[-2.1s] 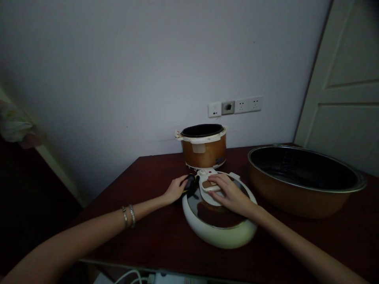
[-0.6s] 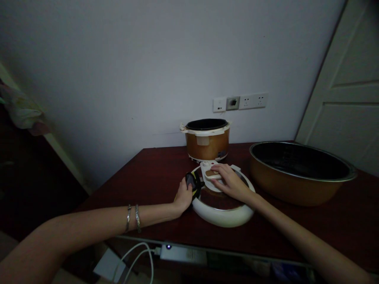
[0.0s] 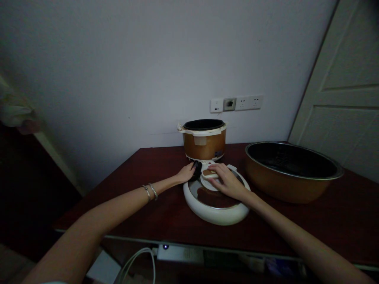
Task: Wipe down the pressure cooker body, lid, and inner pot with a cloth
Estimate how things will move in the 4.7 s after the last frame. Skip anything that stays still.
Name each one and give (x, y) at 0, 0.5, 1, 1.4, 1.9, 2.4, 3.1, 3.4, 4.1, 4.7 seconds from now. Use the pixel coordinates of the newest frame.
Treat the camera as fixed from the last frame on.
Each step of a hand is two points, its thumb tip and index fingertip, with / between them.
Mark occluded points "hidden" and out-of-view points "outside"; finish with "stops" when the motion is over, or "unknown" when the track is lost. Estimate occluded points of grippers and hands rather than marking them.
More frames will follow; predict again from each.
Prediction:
white and steel pressure cooker lid: (216, 193) (217, 193) (218, 192) (217, 192) (218, 190) (218, 192) (217, 191) (217, 187) (219, 187) (209, 186)
yellow and black cloth: (197, 169) (191, 177) (190, 196) (195, 202) (180, 210) (183, 204) (229, 213) (204, 203) (224, 200) (251, 185)
left hand: (195, 167)/(198, 166) (189, 173)/(190, 169) (195, 197)/(195, 184) (200, 205)/(206, 191) (193, 161)/(198, 161) (224, 174)/(223, 172) (224, 172)/(226, 171) (225, 173)/(225, 171) (226, 179)/(221, 174) (210, 179)/(213, 174)
right hand: (210, 179)/(207, 170) (210, 179)/(207, 170) (210, 179)/(207, 170) (210, 179)/(208, 170) (185, 203)/(180, 197) (179, 216)/(180, 200) (247, 226)/(229, 220) (213, 215)/(204, 207) (234, 215)/(219, 203) (256, 192)/(245, 183)

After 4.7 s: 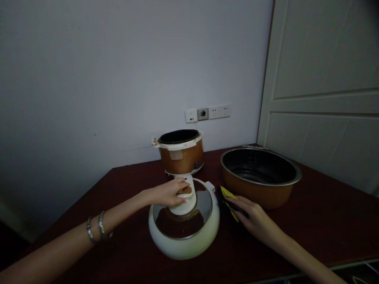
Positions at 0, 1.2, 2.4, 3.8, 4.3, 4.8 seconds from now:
white and steel pressure cooker lid: (184, 215) (178, 213) (177, 209) (175, 213) stops
yellow and black cloth: (229, 201) (227, 200) (208, 192) (211, 214) (194, 232) (205, 227)
left hand: (187, 202)/(190, 195) (182, 199)/(182, 195) (183, 184)/(182, 188) (180, 186)/(181, 192) stops
right hand: (235, 208)/(224, 199) (228, 204)/(219, 196) (206, 195)/(203, 186) (213, 223)/(206, 214) (200, 246)/(189, 233) (206, 228)/(203, 222)

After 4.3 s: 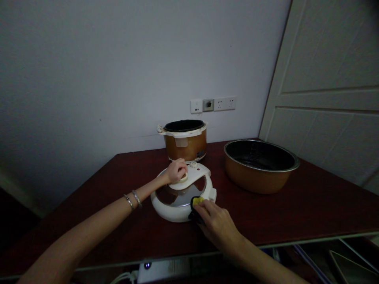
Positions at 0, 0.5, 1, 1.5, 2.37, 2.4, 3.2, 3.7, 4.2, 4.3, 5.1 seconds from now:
yellow and black cloth: (197, 207) (207, 204) (209, 206) (207, 213) (214, 195) (214, 195) (216, 187) (223, 194) (216, 206) (218, 201) (219, 200)
right hand: (202, 219)/(193, 208) (208, 205)/(205, 201) (211, 207)/(207, 202) (206, 217)/(201, 210) (224, 203)/(209, 196) (224, 202)/(209, 195) (225, 197)/(211, 187) (231, 203)/(218, 193) (224, 219)/(211, 211) (227, 210)/(214, 202) (235, 211)/(220, 204)

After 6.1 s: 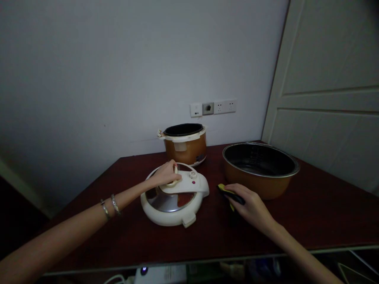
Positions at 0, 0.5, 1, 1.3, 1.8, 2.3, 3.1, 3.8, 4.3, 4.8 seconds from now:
white and steel pressure cooker lid: (174, 194) (175, 196) (176, 196) (176, 197) (175, 196) (176, 196) (177, 196) (177, 200) stops
yellow and black cloth: (228, 196) (225, 193) (208, 192) (203, 200) (204, 198) (210, 197) (227, 201) (217, 183) (199, 170) (203, 188)
left hand: (179, 178)/(176, 169) (177, 180)/(180, 171) (179, 180)/(182, 172) (179, 179)/(183, 172) (179, 179)/(183, 172) (179, 179)/(183, 172) (184, 176)/(174, 172) (178, 185)/(176, 178) (178, 187)/(180, 180) (180, 187)/(181, 179)
right hand: (228, 196)/(222, 190) (225, 190)/(222, 185) (209, 197)/(204, 184) (209, 210)/(196, 198) (211, 206)/(199, 194) (211, 199)/(204, 189) (226, 202)/(218, 192) (216, 184)/(210, 175) (200, 172)/(194, 167) (204, 191)/(199, 182)

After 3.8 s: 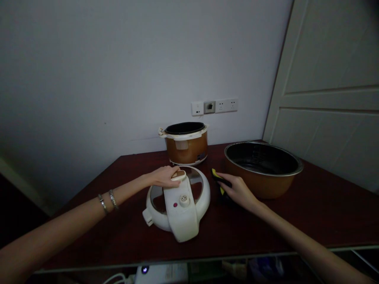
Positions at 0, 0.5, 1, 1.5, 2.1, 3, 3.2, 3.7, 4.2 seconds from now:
yellow and black cloth: (219, 181) (200, 169) (205, 186) (204, 206) (194, 171) (206, 186) (207, 197) (204, 192) (195, 177)
left hand: (179, 183)/(178, 176) (180, 185)/(181, 178) (181, 185)/(183, 177) (182, 185)/(182, 178) (182, 184)/(183, 178) (181, 185)/(183, 177) (182, 186)/(183, 177) (152, 177)/(153, 181) (154, 184)/(154, 193)
right hand: (219, 182)/(212, 174) (202, 170)/(196, 165) (206, 189)/(201, 180) (213, 219)/(197, 206) (194, 168)/(189, 167) (199, 189)/(200, 177) (197, 205)/(198, 188) (203, 197)/(202, 183) (194, 172)/(191, 169)

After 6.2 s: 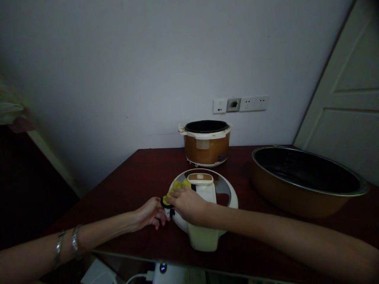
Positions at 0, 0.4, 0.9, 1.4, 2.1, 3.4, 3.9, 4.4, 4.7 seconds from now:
white and steel pressure cooker lid: (203, 203) (202, 201) (203, 203) (203, 203) (202, 202) (196, 180) (203, 178) (208, 177) (207, 178)
yellow and black cloth: (176, 192) (191, 219) (248, 213) (259, 205) (261, 212) (268, 220) stops
left hand: (169, 204)/(167, 205) (170, 201)/(167, 206) (171, 204)/(169, 209) (204, 177)/(197, 171) (214, 180)/(210, 177) unknown
right hand: (174, 207)/(168, 203) (188, 249)/(181, 242) (255, 229)/(236, 220) (265, 216)/(253, 205) (266, 211)/(259, 201) (234, 162)/(227, 170) (239, 160)/(235, 171) (245, 159)/(244, 172) (240, 160)/(238, 172)

